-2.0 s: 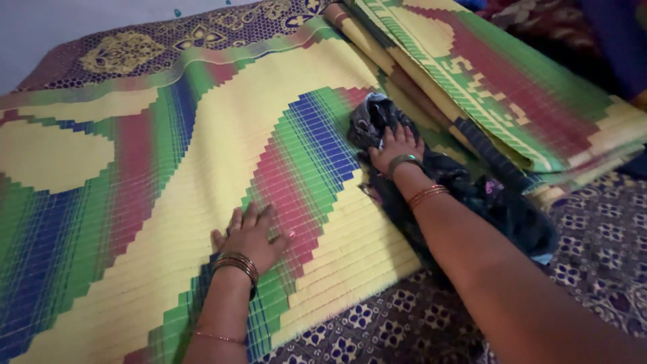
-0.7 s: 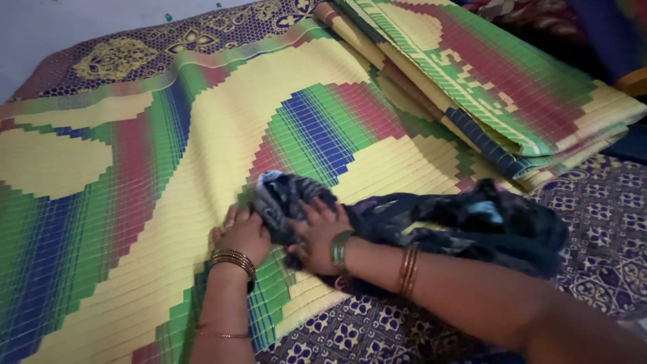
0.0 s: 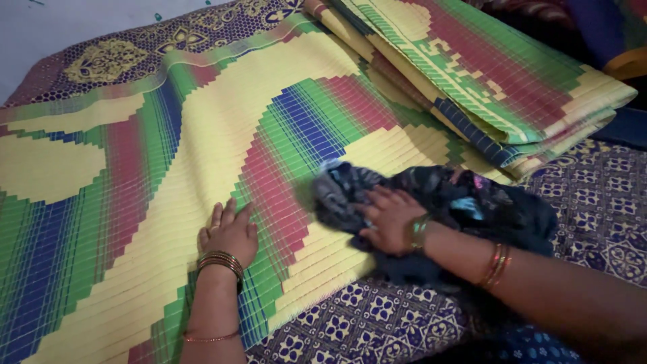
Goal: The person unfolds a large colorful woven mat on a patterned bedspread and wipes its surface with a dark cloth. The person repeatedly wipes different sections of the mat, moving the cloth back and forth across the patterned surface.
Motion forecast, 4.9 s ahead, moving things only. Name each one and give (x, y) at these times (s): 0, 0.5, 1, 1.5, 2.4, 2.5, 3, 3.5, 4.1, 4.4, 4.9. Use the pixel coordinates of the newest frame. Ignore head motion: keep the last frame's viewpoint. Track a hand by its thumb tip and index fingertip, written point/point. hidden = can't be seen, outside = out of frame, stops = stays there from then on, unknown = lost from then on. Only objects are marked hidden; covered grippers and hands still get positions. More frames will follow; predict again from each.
dark patterned cloth: (435, 212) (468, 190) (442, 164) (402, 138) (365, 172) (366, 172) (408, 148) (433, 159) (452, 174) (463, 196) (472, 200)
left hand: (252, 225)/(250, 204) (252, 227)/(248, 204) (253, 229)/(246, 208) (255, 231)/(247, 209) (254, 231)/(237, 213) (253, 230)/(237, 211) (252, 229)/(237, 210) (252, 231)/(239, 212) (331, 287)/(320, 248) (287, 257)/(270, 233) (243, 209)/(208, 221)
right hand: (363, 233)/(357, 204) (400, 188)/(404, 160) (359, 155)/(368, 127) (332, 123)/(345, 96) (242, 180)/(238, 163) (248, 173)/(245, 156) (318, 118)/(328, 97) (351, 140)/(363, 117) (379, 162)/(390, 138) (412, 193)/(409, 177) (417, 201)/(413, 181)

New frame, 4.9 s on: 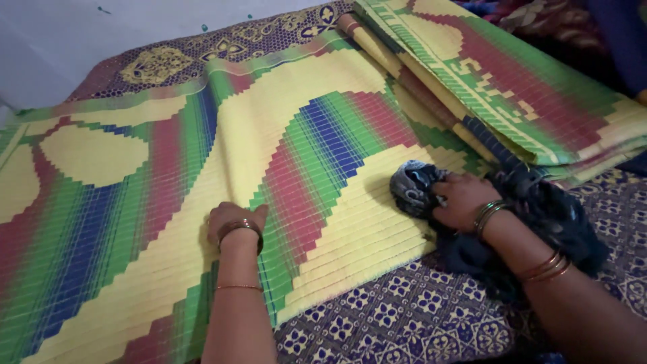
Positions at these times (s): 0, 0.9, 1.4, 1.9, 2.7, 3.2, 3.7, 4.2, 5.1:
colorful woven mat: (298, 167) (292, 159) (273, 163) (266, 175) (255, 177) (252, 175) (230, 177) stops
dark patterned cloth: (495, 217) (498, 222) (497, 230) (519, 189) (488, 150) (465, 175) (407, 236) (369, 240) (343, 189)
left hand: (265, 206)/(232, 214) (187, 175)/(177, 179) (66, 237)/(51, 248) (74, 252)/(56, 255) (74, 261)/(54, 265) (94, 259)/(71, 253) (191, 233)/(182, 209) stops
right hand: (437, 213)/(435, 194) (423, 203)/(417, 184) (429, 214)/(421, 191) (446, 152)/(447, 124) (480, 105)/(492, 89) (436, 144)/(427, 123) (352, 254)/(317, 221) (288, 282)/(258, 282) (213, 197)/(188, 195)

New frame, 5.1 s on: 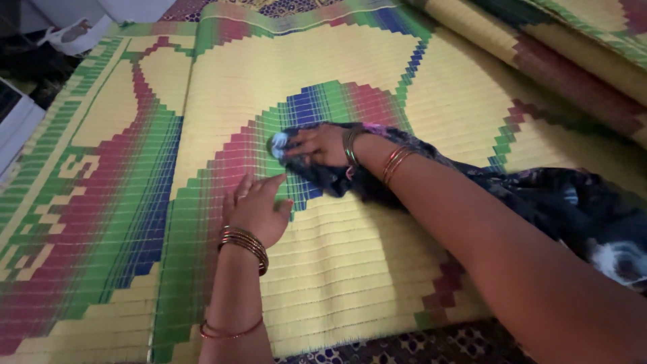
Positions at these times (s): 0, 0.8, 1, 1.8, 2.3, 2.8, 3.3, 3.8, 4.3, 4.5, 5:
dark patterned cloth: (455, 182) (448, 187) (459, 204) (492, 221) (542, 223) (502, 224) (504, 215) (464, 185) (480, 182) (496, 181) (533, 182)
left hand: (290, 202)/(281, 174) (275, 180)/(255, 158) (271, 179)/(254, 160) (283, 193)/(267, 170) (284, 197)/(268, 175) (286, 201)/(273, 179) (290, 204)/(276, 180) stops
right hand: (308, 162)/(284, 154) (313, 194)/(284, 179) (316, 236)/(283, 233) (388, 267)/(381, 284) (469, 261)/(469, 268) (422, 170)/(408, 154) (389, 243)/(364, 222) (306, 162)/(298, 140) (345, 123)/(345, 107) (373, 112)/(373, 96) (424, 101)/(432, 82)

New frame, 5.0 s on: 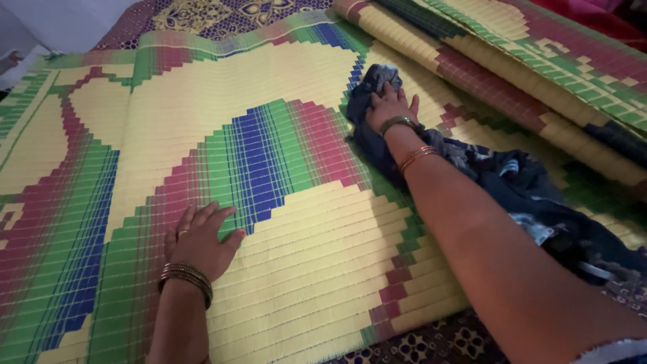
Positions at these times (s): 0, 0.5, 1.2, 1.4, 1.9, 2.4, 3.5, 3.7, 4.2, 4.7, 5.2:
dark patterned cloth: (475, 177) (482, 179) (514, 196) (518, 207) (493, 232) (432, 244) (485, 181) (499, 173) (509, 183) (536, 198) (559, 222)
right hand: (368, 112)/(373, 93) (375, 132)/(387, 108) (416, 179)/(427, 150) (422, 187)/(432, 159) (364, 239)/(354, 214) (264, 282)/(250, 252) (372, 126)/(372, 105) (392, 113)/(394, 93) (409, 133)/(416, 111) (447, 172)/(457, 148) (483, 202)/(483, 183)

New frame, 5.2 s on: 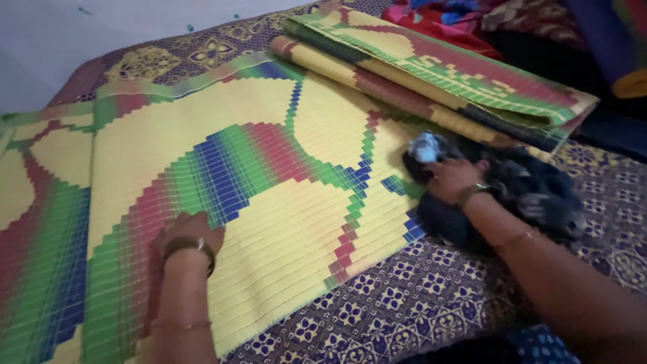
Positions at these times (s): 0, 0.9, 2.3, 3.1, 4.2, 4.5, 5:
colorful woven mat: (268, 167) (279, 171) (279, 192) (281, 188) (246, 184) stops
dark patterned cloth: (490, 192) (485, 201) (462, 204) (447, 194) (380, 216) (359, 211) (333, 182)
left hand: (224, 225)/(205, 215) (258, 198)/(244, 201) (137, 239)/(122, 231) (166, 221)/(127, 230) (183, 226)/(171, 206) stops
right hand: (429, 185)/(428, 169) (406, 193)/(407, 176) (387, 163)/(387, 153) (411, 147)/(423, 125) (284, 271)/(253, 250) (252, 251)/(232, 244) (208, 190)/(192, 178)

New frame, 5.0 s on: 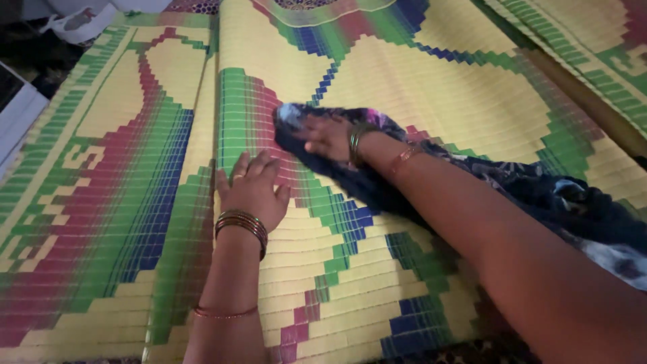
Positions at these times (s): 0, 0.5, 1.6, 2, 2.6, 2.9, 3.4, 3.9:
dark patterned cloth: (445, 177) (447, 176) (487, 244) (532, 257) (496, 241) (479, 225) (468, 197) (473, 188)
left hand: (284, 187)/(276, 160) (283, 187)/(278, 160) (270, 186)/(271, 163) (273, 186)/(272, 163) (272, 188)/(269, 165) (277, 188)/(271, 164) stops
right hand: (306, 149)/(292, 131) (309, 142)/(301, 115) (372, 295)/(371, 314) (451, 293)/(464, 305) (408, 251)/(378, 219) (375, 267)/(350, 232) (309, 178)/(309, 144) (337, 129)/(346, 105)

